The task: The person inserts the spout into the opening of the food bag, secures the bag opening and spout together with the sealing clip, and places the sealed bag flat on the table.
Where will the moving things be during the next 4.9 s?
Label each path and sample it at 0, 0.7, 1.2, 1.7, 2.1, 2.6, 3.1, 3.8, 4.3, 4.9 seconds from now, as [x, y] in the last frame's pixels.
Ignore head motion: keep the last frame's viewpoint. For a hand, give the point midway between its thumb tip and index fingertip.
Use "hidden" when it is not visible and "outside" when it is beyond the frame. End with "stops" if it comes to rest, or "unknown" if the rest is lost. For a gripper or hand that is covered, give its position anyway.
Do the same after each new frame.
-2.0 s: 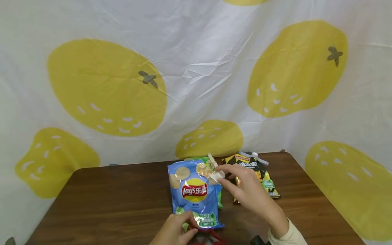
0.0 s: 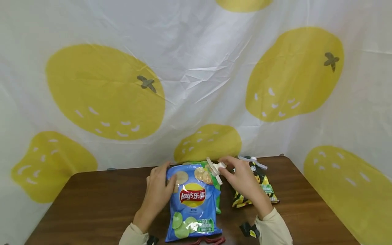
blue Lay's chip bag: [193, 201] [193, 197] [186, 201] [176, 210] [175, 209] [170, 206] [169, 205] [171, 207] stops
white capped spout: [219, 167] [213, 169] [206, 172] [194, 180] [193, 180] [190, 182] [190, 181] [190, 184] [190, 184] [186, 182]
left hand: [178, 165] [179, 167] [174, 170] [183, 177] [181, 183] [183, 180] [181, 182] [187, 186] [189, 184] [190, 177]
right hand: [218, 162] [213, 165] [208, 169] [197, 175] [195, 176] [194, 176] [191, 178] [187, 181] [189, 180] [199, 199]

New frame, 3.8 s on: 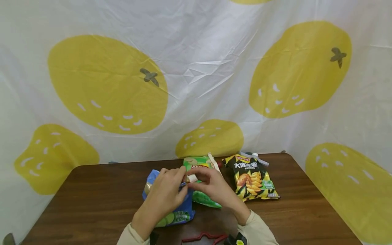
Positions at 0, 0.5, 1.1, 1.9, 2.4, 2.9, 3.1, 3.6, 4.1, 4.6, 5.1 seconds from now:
blue Lay's chip bag: [173, 201] [174, 203] [171, 203] [172, 203] [171, 203] [172, 201] [175, 202] [180, 208] [184, 209] stops
red sealing clip: [205, 236] [205, 236] [205, 236] [206, 231] [207, 228] [211, 189] [201, 183] [190, 184] [195, 173] [189, 171] [190, 168]
white capped spout: [192, 179] [192, 179] [187, 177] [185, 174] [184, 173] [181, 171] [181, 169] [191, 176] [200, 176] [195, 171] [197, 173]
left hand: [189, 181] [190, 179] [192, 172] [190, 172] [188, 170] [185, 166] [186, 165] [192, 169] [199, 173] [192, 168] [195, 170]
right hand: [189, 176] [191, 175] [201, 194] unknown

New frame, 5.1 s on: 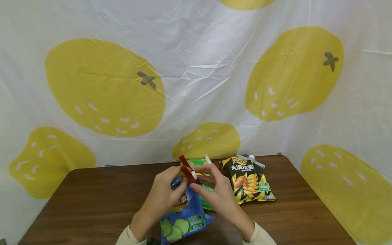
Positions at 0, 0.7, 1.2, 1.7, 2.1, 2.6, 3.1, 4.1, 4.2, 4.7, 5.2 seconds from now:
blue Lay's chip bag: [183, 211] [183, 213] [181, 212] [182, 212] [186, 211] [187, 212] [182, 211] [174, 211] [174, 210] [185, 212] [189, 212]
left hand: [192, 173] [191, 176] [190, 175] [190, 174] [191, 171] [191, 169] [188, 166] [178, 175] [180, 174] [188, 174] [192, 174]

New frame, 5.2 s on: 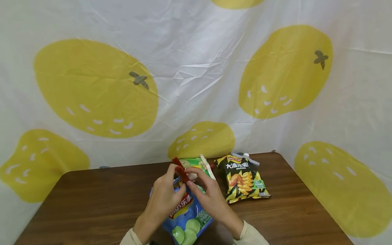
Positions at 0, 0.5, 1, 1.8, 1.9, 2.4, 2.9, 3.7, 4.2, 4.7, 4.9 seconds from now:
blue Lay's chip bag: [184, 211] [185, 212] [182, 212] [176, 216] [175, 216] [174, 217] [174, 213] [174, 214] [162, 225] [168, 209] [170, 214]
red sealing clip: [181, 171] [182, 171] [183, 174] [185, 185] [185, 186] [185, 193] [209, 203] [222, 225] stops
white capped spout: [192, 176] [194, 177] [194, 177] [192, 184] [193, 185] [193, 185] [188, 180] [192, 184] [189, 196] [189, 191] [189, 192]
left hand: [186, 174] [188, 172] [184, 169] [189, 176] [190, 177] [193, 181] [189, 176] [193, 179] [180, 189] [177, 181] [181, 184]
right hand: [188, 173] [189, 172] [191, 170] [189, 175] [189, 175] [191, 178] [205, 185] [194, 180] [191, 190] [192, 185] [190, 187]

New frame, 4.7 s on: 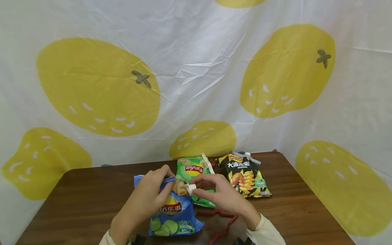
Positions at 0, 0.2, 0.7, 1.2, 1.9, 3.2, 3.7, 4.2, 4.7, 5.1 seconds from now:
blue Lay's chip bag: [170, 207] [172, 212] [170, 219] [173, 215] [180, 207] [189, 212] [188, 210] [183, 213] [187, 211] [189, 207]
red sealing clip: [223, 222] [223, 222] [223, 222] [223, 222] [223, 222] [223, 222] [223, 222] [220, 230] [223, 229] [224, 225]
white capped spout: [191, 189] [191, 190] [189, 194] [191, 191] [199, 185] [201, 179] [199, 178] [196, 183] [189, 180] [186, 176]
left hand: [179, 179] [183, 182] [189, 192] [190, 182] [194, 186] [199, 180] [199, 176] [198, 177] [193, 179] [191, 176]
right hand: [193, 184] [192, 185] [191, 188] [187, 188] [194, 183] [201, 175] [203, 172] [217, 213] [226, 230] [230, 231]

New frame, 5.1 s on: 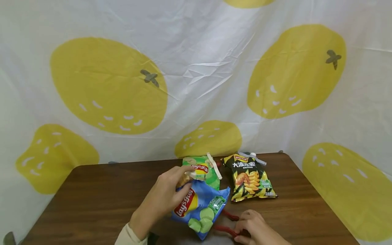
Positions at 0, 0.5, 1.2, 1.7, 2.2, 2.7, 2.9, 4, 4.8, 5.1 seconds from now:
blue Lay's chip bag: [195, 206] [196, 206] [195, 207] [189, 203] [187, 205] [190, 197] [188, 196] [178, 201] [186, 209] [182, 210]
red sealing clip: [229, 224] [241, 217] [203, 186] [187, 180] [187, 176] [187, 170] [187, 169] [181, 172] [192, 175] [193, 177]
white capped spout: [192, 175] [193, 175] [200, 176] [196, 173] [195, 170] [200, 168] [200, 169] [195, 179] hidden hidden
left hand: [197, 175] [197, 173] [199, 174] [196, 172] [195, 168] [189, 160] [188, 163] [190, 167] [202, 172] [202, 173]
right hand: [235, 231] [246, 222] [212, 186] [200, 175] [196, 170] [200, 168] [201, 168] [196, 176] [197, 178] [199, 178]

